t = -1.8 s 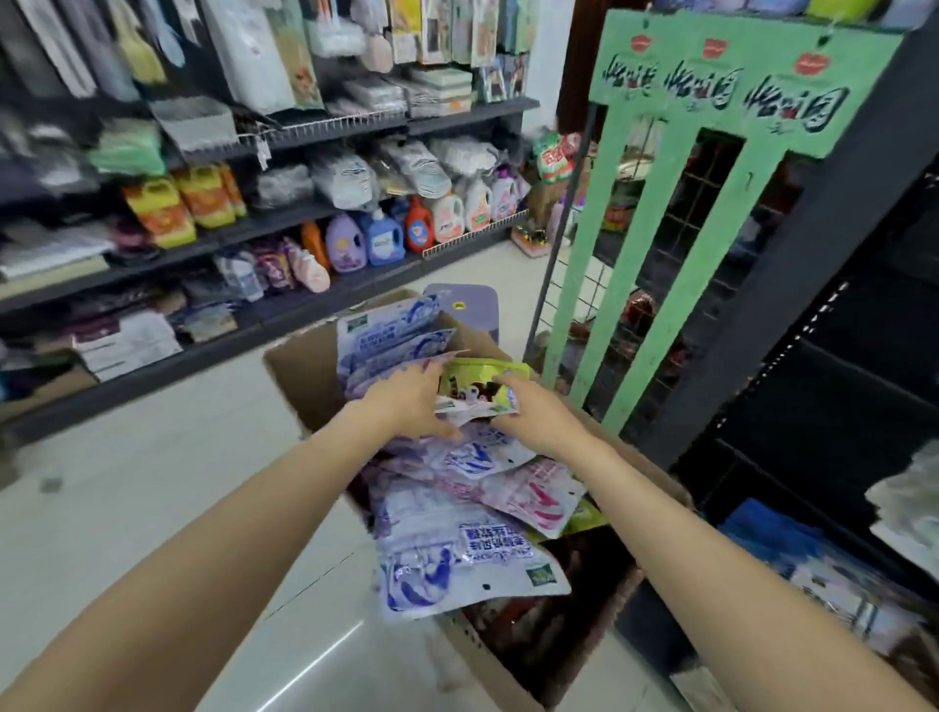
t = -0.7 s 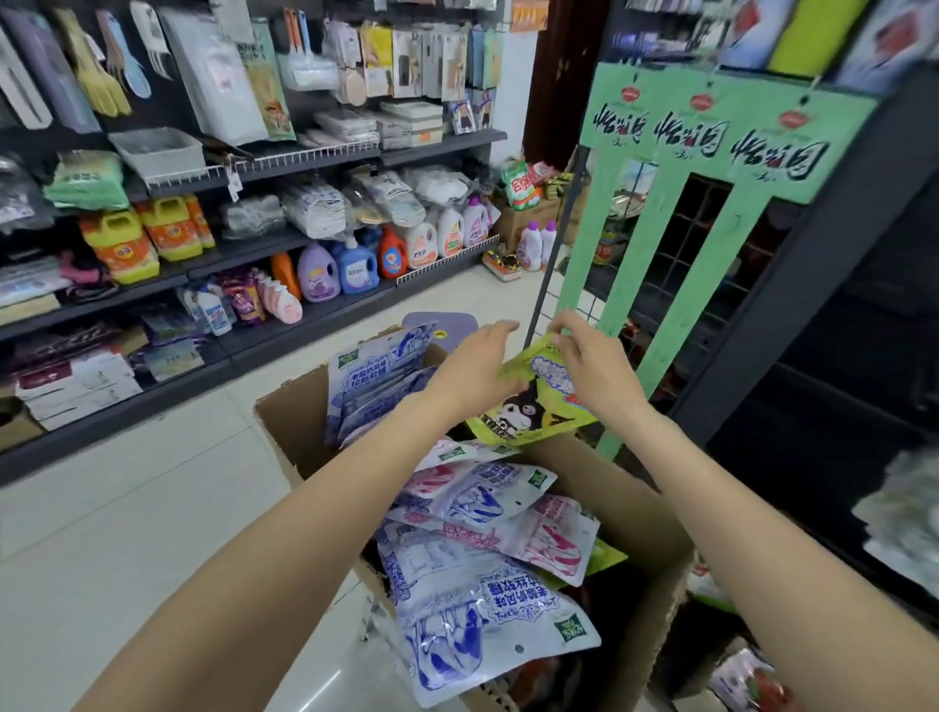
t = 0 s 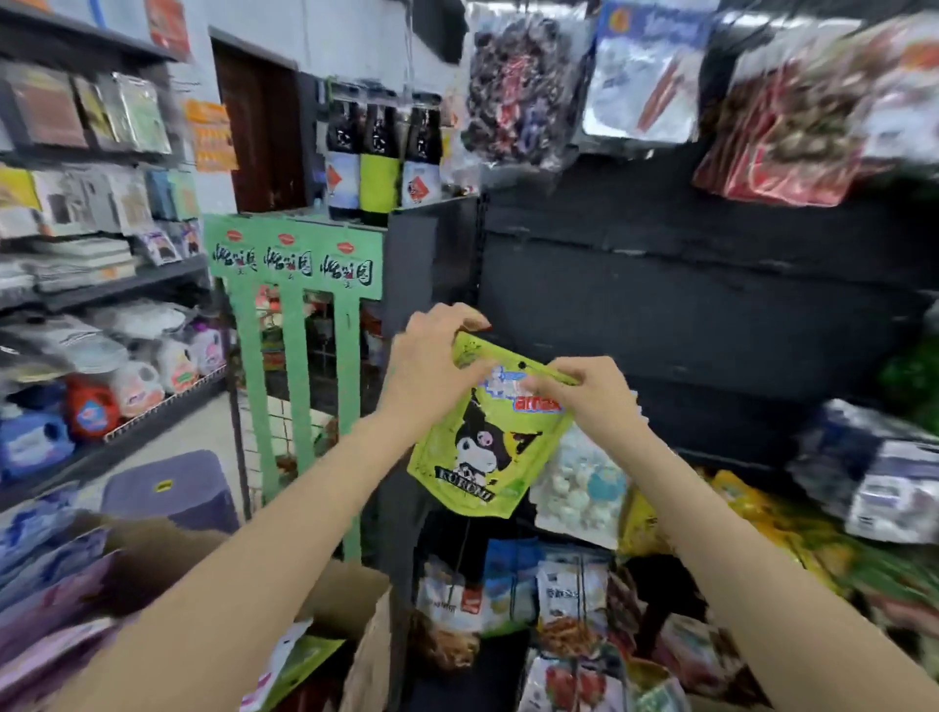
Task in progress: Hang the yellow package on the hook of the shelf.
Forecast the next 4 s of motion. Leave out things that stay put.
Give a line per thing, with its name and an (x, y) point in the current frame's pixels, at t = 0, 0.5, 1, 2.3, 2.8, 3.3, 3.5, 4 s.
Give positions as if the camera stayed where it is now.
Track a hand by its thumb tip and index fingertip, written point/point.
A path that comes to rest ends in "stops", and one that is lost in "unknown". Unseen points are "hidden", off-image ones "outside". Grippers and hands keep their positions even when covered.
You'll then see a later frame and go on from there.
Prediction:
yellow Kuromi candy pouch: (487, 426) (865, 430) (916, 390) (841, 342) (826, 329) (825, 310) stops
left hand: (495, 364)/(488, 333) (877, 343)/(894, 350) (931, 313)/outside (842, 280)/(849, 284) (825, 271)/(829, 276) (803, 318)/(793, 320) (733, 355)/(724, 354) (275, 566)/(252, 540)
right hand: (517, 374)/(539, 401) (891, 351)/(914, 351) outside (899, 298)/(873, 288) (866, 298)/(854, 284) (838, 343)/(829, 337) (760, 371)/(757, 366) (373, 542)/(351, 534)

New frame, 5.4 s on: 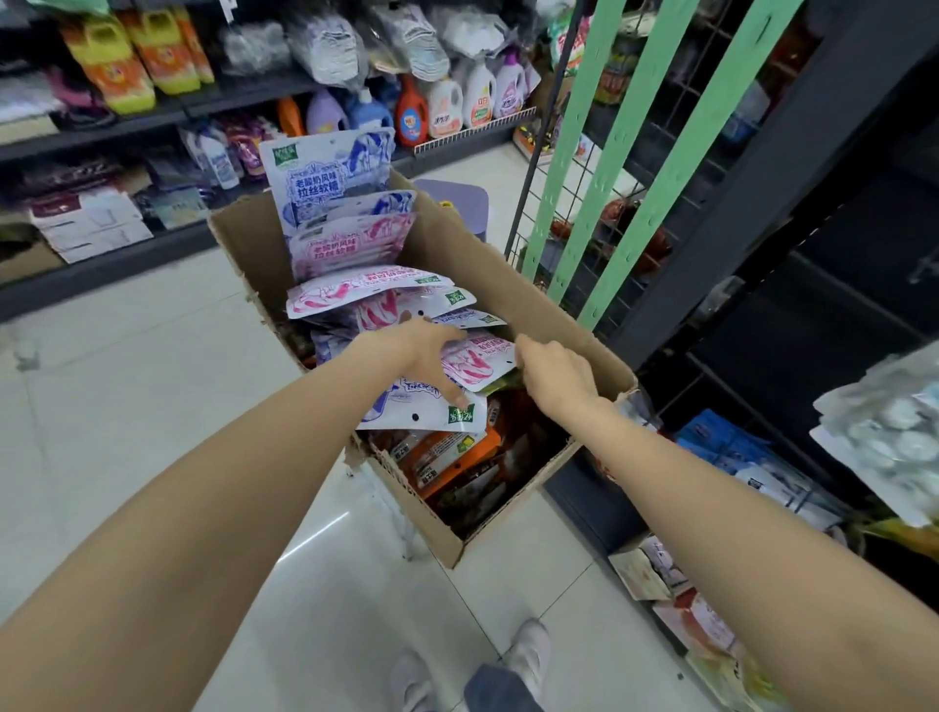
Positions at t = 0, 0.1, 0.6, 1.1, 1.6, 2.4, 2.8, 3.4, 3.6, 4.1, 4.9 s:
yellow Kuromi candy pouch: (503, 383) (505, 372) (608, 321) outside outside outside outside outside outside outside outside
left hand: (469, 406)/(464, 327) (469, 403)/(460, 328) (614, 246)/(619, 235) outside unknown
right hand: (542, 365)/(523, 346) (544, 351)/(524, 354) (649, 259)/(654, 267) outside unknown

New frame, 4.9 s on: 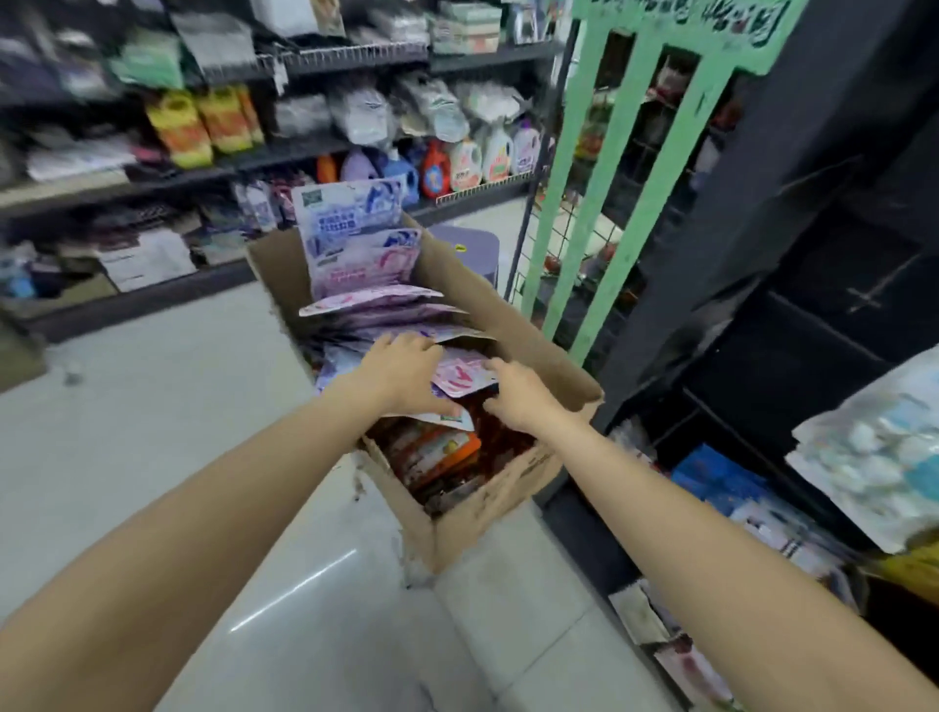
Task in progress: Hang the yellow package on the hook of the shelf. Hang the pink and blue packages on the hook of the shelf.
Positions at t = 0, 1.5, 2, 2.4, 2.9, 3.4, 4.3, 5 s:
pink and white candy package: (461, 374) (743, 335) (755, 401) (748, 386) (785, 339) (805, 334) (832, 321) (832, 321)
blue and white candy package: (418, 408) (418, 408) (418, 408) (418, 408) (418, 408) (418, 408) (418, 408) (471, 342)
left hand: (458, 408)/(438, 354) (784, 238)/(792, 242) (820, 309)/(813, 320) (805, 305)/(815, 308) (855, 256)/(857, 267) (855, 228)/(872, 229) (492, 330)/(492, 328) (466, 309)/(476, 299)
right hand: (487, 403)/(486, 372) (880, 284)/(861, 303) (869, 334)/(848, 360) (872, 321)/(844, 344) (935, 312)/(918, 299) (937, 262)/(926, 249) (533, 372)/(524, 356) (500, 312)/(510, 325)

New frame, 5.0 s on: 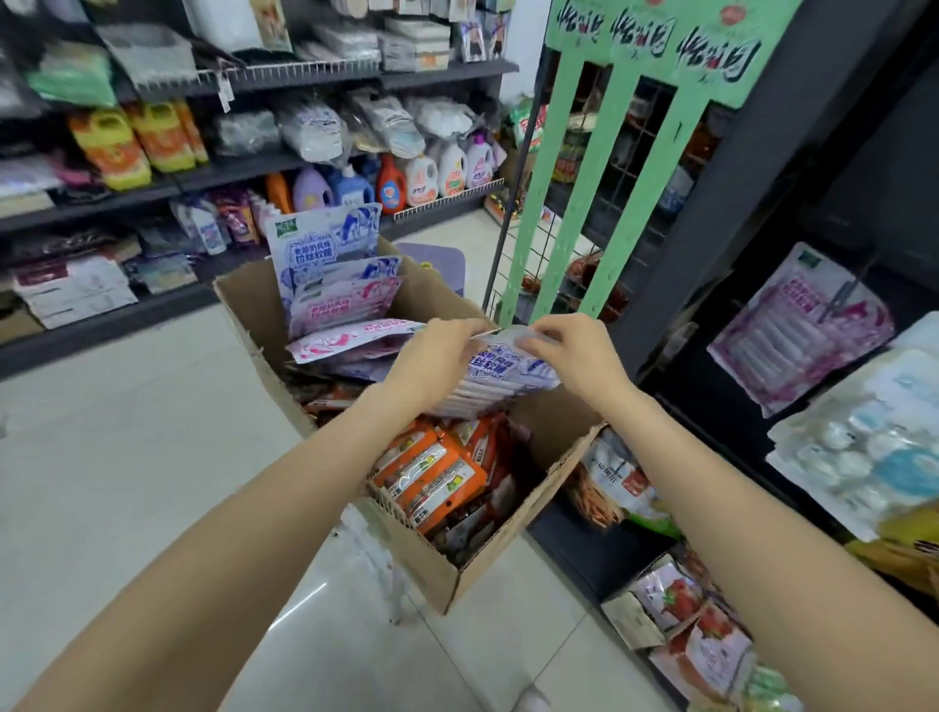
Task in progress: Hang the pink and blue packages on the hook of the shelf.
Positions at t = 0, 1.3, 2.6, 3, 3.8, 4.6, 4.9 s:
blue and white candy package: (491, 374) (734, 393) (754, 356) (786, 337) (801, 320) stops
pink and white candy package: (352, 339) (352, 339) (352, 339) (352, 339) (352, 339) (390, 328) (440, 290)
left hand: (478, 337)/(485, 326) (774, 309)/(775, 321) (821, 274)/(821, 283) (824, 257)/(836, 261) (567, 274)/(562, 277) (344, 311)/(356, 317) (414, 204)/(431, 216)
right hand: (515, 339)/(524, 351) (817, 344)/(808, 358) (901, 319)/(874, 311) (907, 299)/(880, 289) (621, 289)/(603, 283) (423, 315)/(411, 317) (498, 227)/(490, 234)

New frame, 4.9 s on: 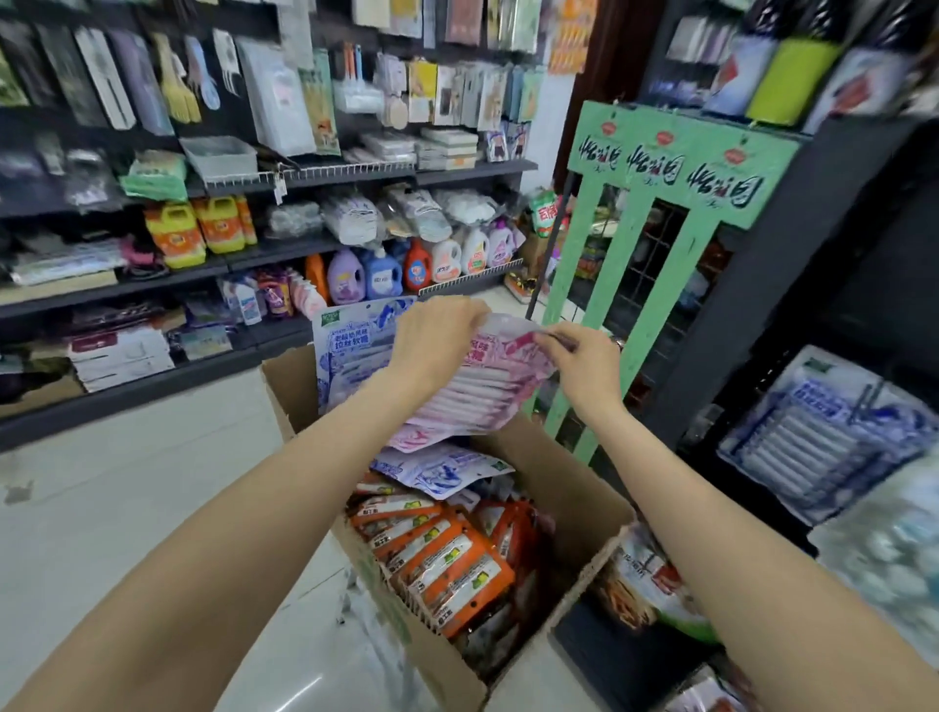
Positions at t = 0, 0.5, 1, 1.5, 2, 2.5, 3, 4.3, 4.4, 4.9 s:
pink and white candy package: (477, 382) (731, 375) (763, 485) (788, 469) (787, 485) (800, 453) (821, 439) (829, 417) stops
pink and white candy package: hidden hidden hidden hidden hidden hidden hidden (440, 411) (447, 401) (593, 354)
left hand: (461, 312)/(475, 322) (753, 277)/(771, 285) (798, 407)/(804, 420) (813, 412)/(816, 423) (830, 409)/(833, 411) (837, 375)/(846, 390) (844, 350)/(855, 347) (413, 375)/(414, 379) (420, 348)/(426, 347) (626, 219)/(626, 228)
right hand: (536, 333)/(528, 338) (857, 324)/(846, 343) (872, 442)/(863, 462) (886, 435)/(882, 454) (897, 430)/(887, 443) outside/(923, 419) outside/(919, 352) (460, 395)/(459, 414) (469, 370)/(466, 385) (690, 278)/(685, 292)

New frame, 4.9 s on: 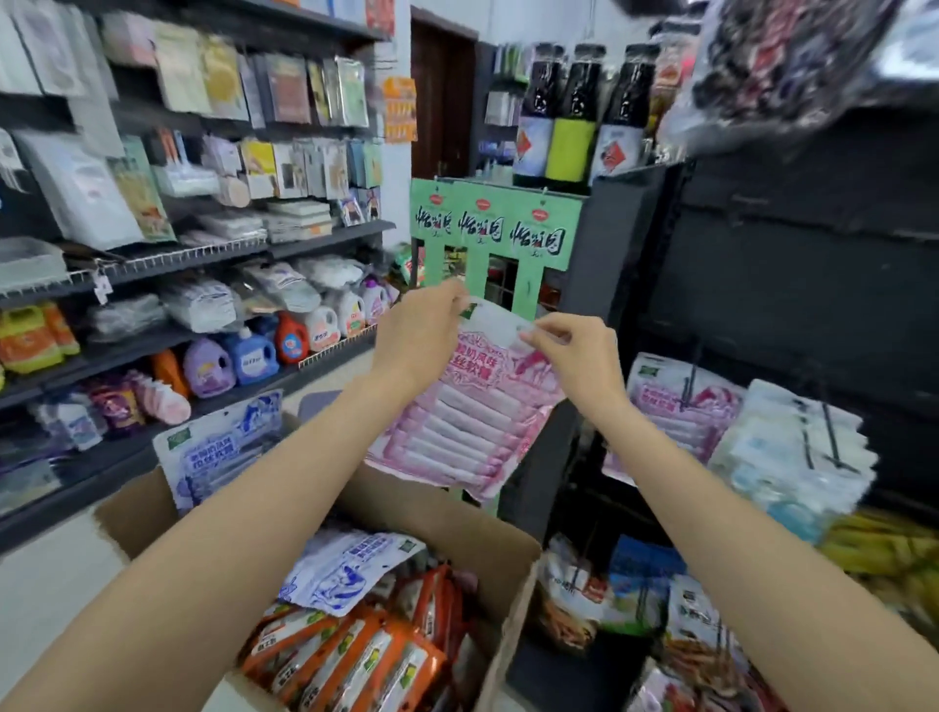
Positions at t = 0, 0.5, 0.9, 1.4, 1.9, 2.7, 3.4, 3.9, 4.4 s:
pink and white candy package: (469, 404) (603, 459) (632, 492) (635, 474) (635, 479) (649, 434) (670, 435) stops
blue and white candy package: (340, 568) (340, 568) (340, 568) (340, 568) (340, 568) (340, 568) (340, 568) (339, 558) (333, 504)
left hand: (456, 289)/(460, 295) (652, 379)/(654, 382) (675, 422)/(674, 433) (667, 404)/(672, 408) (664, 403)/(669, 405) (664, 378)/(672, 366) (387, 457)/(384, 443) (296, 555)/(293, 505) (332, 462)/(333, 452)
right hand: (523, 328)/(523, 340) (672, 394)/(668, 407) (699, 428)/(691, 429) (701, 409)/(690, 411) (699, 405)/(690, 409) (724, 374)/(708, 366) (446, 446)/(430, 442) (374, 550)/(342, 542) (347, 459)/(362, 474)

